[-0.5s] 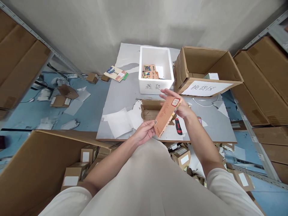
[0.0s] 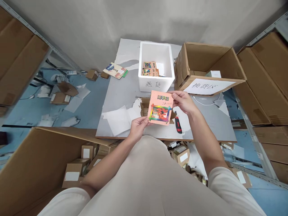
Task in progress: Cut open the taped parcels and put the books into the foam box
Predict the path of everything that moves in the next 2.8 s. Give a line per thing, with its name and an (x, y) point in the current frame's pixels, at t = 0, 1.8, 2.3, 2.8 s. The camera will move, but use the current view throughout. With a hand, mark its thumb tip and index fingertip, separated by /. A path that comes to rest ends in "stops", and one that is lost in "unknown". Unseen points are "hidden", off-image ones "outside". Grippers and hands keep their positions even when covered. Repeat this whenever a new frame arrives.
orange picture book: (160, 108) (153, 73) (153, 73) hidden
empty cardboard box: (145, 107) (159, 111) (209, 141) (207, 183)
left hand: (149, 119)/(151, 118) (143, 112)/(145, 115) (183, 140)/(184, 134) unknown
right hand: (171, 94)/(166, 94) (167, 117)/(165, 116) (206, 164)/(203, 160) (203, 202)/(211, 206)

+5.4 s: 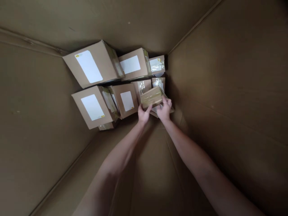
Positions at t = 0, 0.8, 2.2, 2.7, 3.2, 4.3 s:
taped parcel with white label: (152, 98) (138, 101) outside hidden hidden hidden
left hand: (151, 105)/(144, 102) (132, 116)/(125, 110) unknown
right hand: (159, 105)/(162, 94) (151, 106)/(158, 99) unknown

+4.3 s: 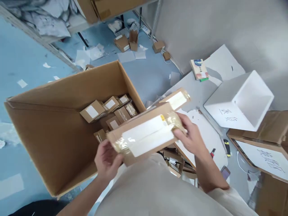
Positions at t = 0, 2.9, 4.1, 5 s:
taped parcel with white labels: (145, 133) hidden (190, 116) (190, 116)
taped parcel with white labels: (93, 112) (105, 118) (202, 154) (210, 150)
left hand: (122, 150)/(113, 138) (97, 124)/(98, 125) (182, 170)/(177, 145) (203, 145)/(200, 135)
right hand: (171, 130)/(171, 115) (111, 112)/(114, 110) (242, 195)/(235, 167) unknown

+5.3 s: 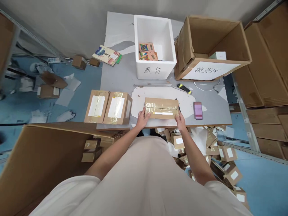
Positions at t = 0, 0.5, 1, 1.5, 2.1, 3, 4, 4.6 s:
left hand: (149, 114)/(145, 107) (151, 118)/(145, 109) (146, 111)/(147, 111) (142, 116)/(142, 112) (147, 116)/(146, 114) (146, 121)/(144, 114) (143, 116)/(142, 112) (152, 116)/(147, 111)

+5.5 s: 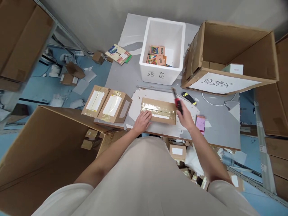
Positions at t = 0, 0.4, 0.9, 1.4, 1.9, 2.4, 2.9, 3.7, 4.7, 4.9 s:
red and black utility knife: (164, 112) (157, 110) (160, 110) (190, 119) (187, 122) (187, 120) (188, 130) (181, 122) (164, 133) (173, 124)
left hand: (150, 122)/(152, 115) (150, 119)/(153, 114) (150, 120)/(153, 114) (150, 120)/(153, 114) (156, 122)/(153, 102) (157, 122)/(154, 102) (157, 122)/(154, 102) (156, 113)/(149, 98) (151, 97)/(152, 91) (144, 101)/(142, 98)

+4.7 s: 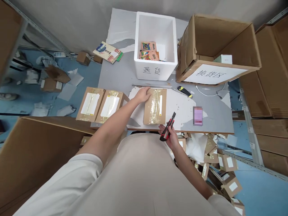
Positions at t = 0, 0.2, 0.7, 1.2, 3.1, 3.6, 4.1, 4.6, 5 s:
taped parcel with white labels: (155, 106) (156, 105) (155, 105) (154, 106) (156, 112) (157, 107) (156, 99) stops
red and black utility knife: (168, 127) (176, 117) (180, 111) (182, 114) (174, 122) (180, 106) (177, 94) (153, 99) (157, 98)
left hand: (150, 94)/(150, 87) (143, 98)/(141, 95) (150, 115)/(146, 99) (155, 119)/(151, 99) unknown
right hand: (170, 125)/(168, 123) (175, 116)/(175, 113) (179, 111)/(181, 103) (179, 119)/(176, 109) (168, 126)/(171, 121) (173, 106)/(178, 108) (173, 96)/(176, 97) (157, 101)/(149, 96) (163, 100)/(154, 97)

